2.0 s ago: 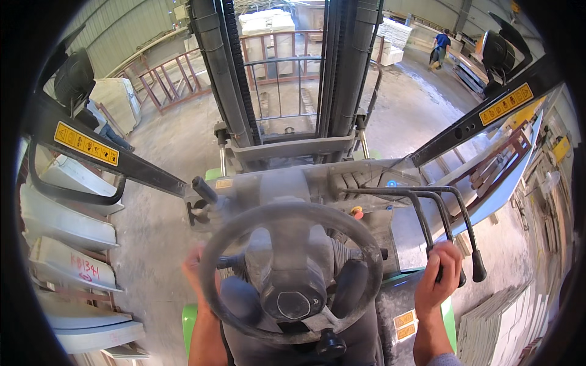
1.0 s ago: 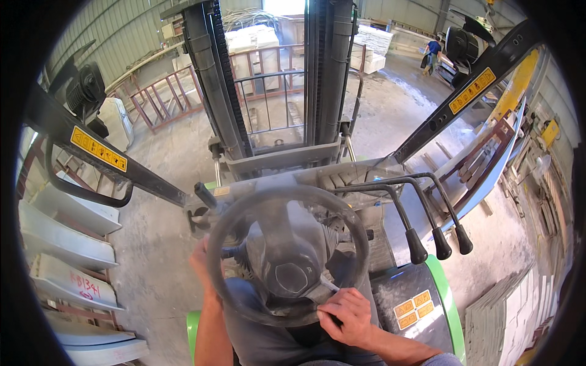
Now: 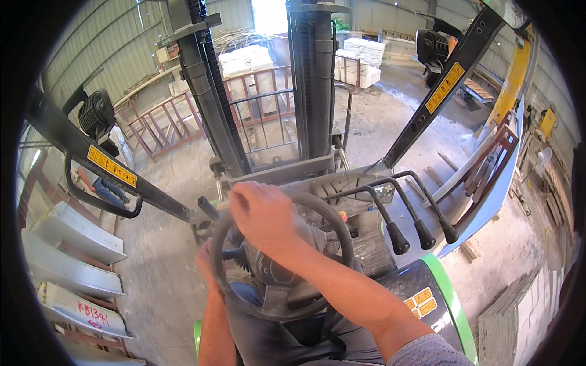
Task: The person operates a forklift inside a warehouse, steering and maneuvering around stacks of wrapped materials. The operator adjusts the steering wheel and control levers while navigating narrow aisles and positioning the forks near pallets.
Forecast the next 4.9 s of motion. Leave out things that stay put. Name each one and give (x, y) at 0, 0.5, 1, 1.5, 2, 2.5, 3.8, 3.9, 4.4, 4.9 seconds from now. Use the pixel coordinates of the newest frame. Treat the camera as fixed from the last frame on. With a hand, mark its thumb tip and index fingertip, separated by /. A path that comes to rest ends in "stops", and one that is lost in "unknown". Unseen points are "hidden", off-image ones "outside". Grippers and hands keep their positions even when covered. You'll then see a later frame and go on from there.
black steering wheel with knob: (282, 254) (280, 255) (279, 258) (276, 259) (273, 260) (266, 262) (271, 259) (271, 259) (276, 259) (278, 259)
left hand: (210, 240)/(215, 250) (211, 241)/(216, 249) (210, 243)/(213, 245) (209, 247)/(214, 254) (204, 247)/(206, 244) (200, 249)/(200, 244) (199, 245)/(204, 255) (199, 247)/(204, 254) (202, 245)/(207, 251) (204, 245)/(208, 250)
right hand: (234, 195)/(237, 190) (293, 195)/(295, 189) (329, 276)/(332, 273) (321, 226)/(324, 223) (244, 201)/(247, 196) (240, 203)/(243, 199) (243, 324)/(245, 320) (240, 323)/(241, 321) (248, 325)/(248, 322) (252, 325)/(252, 322)

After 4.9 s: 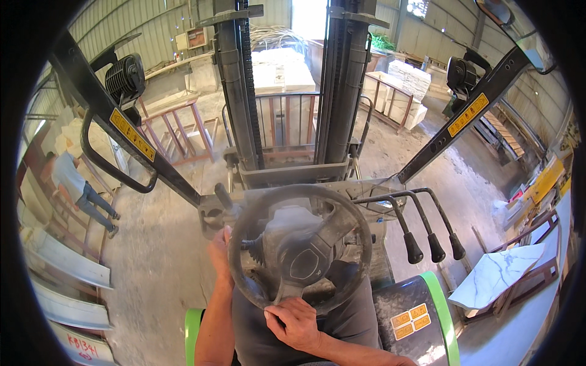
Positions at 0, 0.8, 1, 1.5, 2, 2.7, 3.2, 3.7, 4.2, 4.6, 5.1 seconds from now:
black steering wheel with knob: (300, 251) (306, 252) (308, 251) (311, 251) (315, 251) (330, 252) stops
black lift control lever: (413, 248) (413, 248) (413, 248) (413, 248) (413, 248) (429, 212) (432, 201) (436, 239) stops
black tilt control lever: (436, 247) (436, 247) (436, 247) (436, 247) (436, 247) (436, 247) (436, 247) (465, 232) (453, 236) (452, 243) (452, 244)
left hand: (228, 226)/(231, 234) (232, 229)/(236, 237) (234, 229)/(238, 237) (236, 229)/(241, 240) (239, 231)/(244, 237) (246, 230)/(253, 235) (252, 230)/(259, 234) (253, 233)/(261, 236) (253, 233)/(257, 233) (254, 234)/(258, 232) (251, 234)/(260, 242)

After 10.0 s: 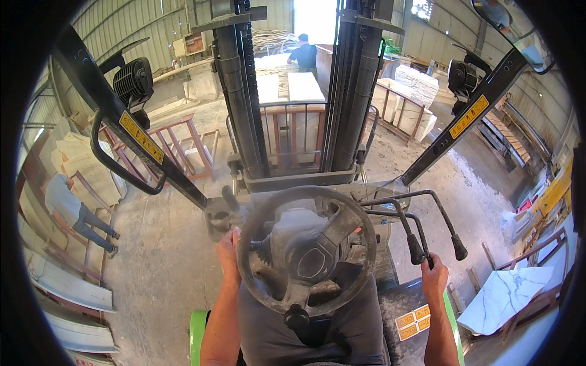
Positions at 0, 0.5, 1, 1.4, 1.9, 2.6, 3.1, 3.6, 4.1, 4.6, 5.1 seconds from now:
black lift control lever: (415, 249) (415, 249) (415, 249) (415, 249) (412, 249) (412, 254) (412, 258) (408, 261) (407, 260) (406, 261) (415, 243)
black tilt control lever: (429, 262) (430, 262) (430, 261) (440, 239) (435, 253) stops
left hand: (235, 229)/(241, 239) (234, 228)/(241, 237) (234, 227)/(241, 236) (235, 229)/(239, 241) (235, 228)/(242, 234) (236, 228)/(243, 233) (228, 232)/(234, 234) (228, 233)/(234, 237) (228, 231)/(235, 235) (227, 243)/(236, 251) (235, 243)/(241, 244)
right hand: (425, 259)/(429, 255) (425, 260)/(430, 254) (425, 259)/(429, 255) (435, 240)/(443, 229) (411, 248)/(415, 235) (410, 253)/(414, 240) (404, 257)/(410, 244) (402, 261)/(408, 247) (401, 260)/(408, 246) (400, 260)/(407, 246) (412, 249)/(419, 232)

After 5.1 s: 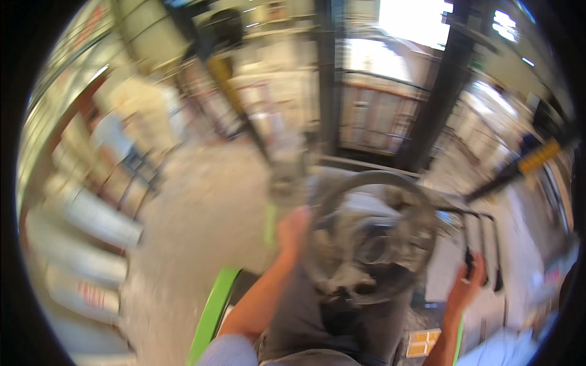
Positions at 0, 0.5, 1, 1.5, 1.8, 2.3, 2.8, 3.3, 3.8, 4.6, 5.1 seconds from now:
black steering wheel with knob: (371, 238) (373, 245) (354, 245) (352, 244) (357, 249) (351, 247) (344, 243) (354, 213) (359, 206) (278, 337) (282, 362)
black lift control lever: (470, 264) (460, 277) stops
left hand: (301, 211)/(305, 214) (312, 209)/(314, 219) (272, 219)/(272, 216) (269, 224)/(267, 212) (270, 225)/(272, 225) (276, 232)/(278, 237) (273, 227)/(278, 230) (264, 202)/(266, 202) (268, 195)/(268, 194) (205, 259)/(208, 255) (186, 281)/(202, 293)
right hand: (463, 269)/(475, 253) (334, 306)/(334, 293) (308, 301)/(315, 299) (317, 304)/(323, 303) (372, 296)/(380, 293) (400, 269)/(409, 265) (404, 239)/(412, 234) (401, 204)/(411, 200) (402, 200)/(412, 197) outside outside

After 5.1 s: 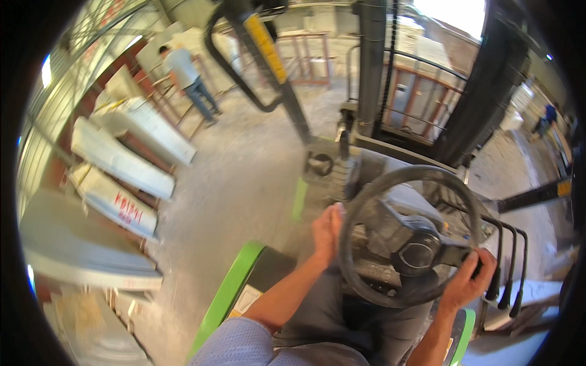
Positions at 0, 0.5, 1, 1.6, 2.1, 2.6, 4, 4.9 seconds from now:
black steering wheel with knob: (409, 237) (406, 242) (411, 229) (411, 238) (393, 332) outside outside outside
left hand: (335, 206)/(341, 215) (327, 212)/(334, 218) (321, 206)/(328, 210) (311, 211)/(311, 201) (310, 273)/(315, 271) (322, 339)/(327, 340) outside (361, 361)/(358, 355)
right hand: (475, 255)/(477, 251) (474, 257)/(475, 253) (469, 239)/(477, 236) (457, 246)/(465, 245) (449, 346)/(455, 346) outside outside outside

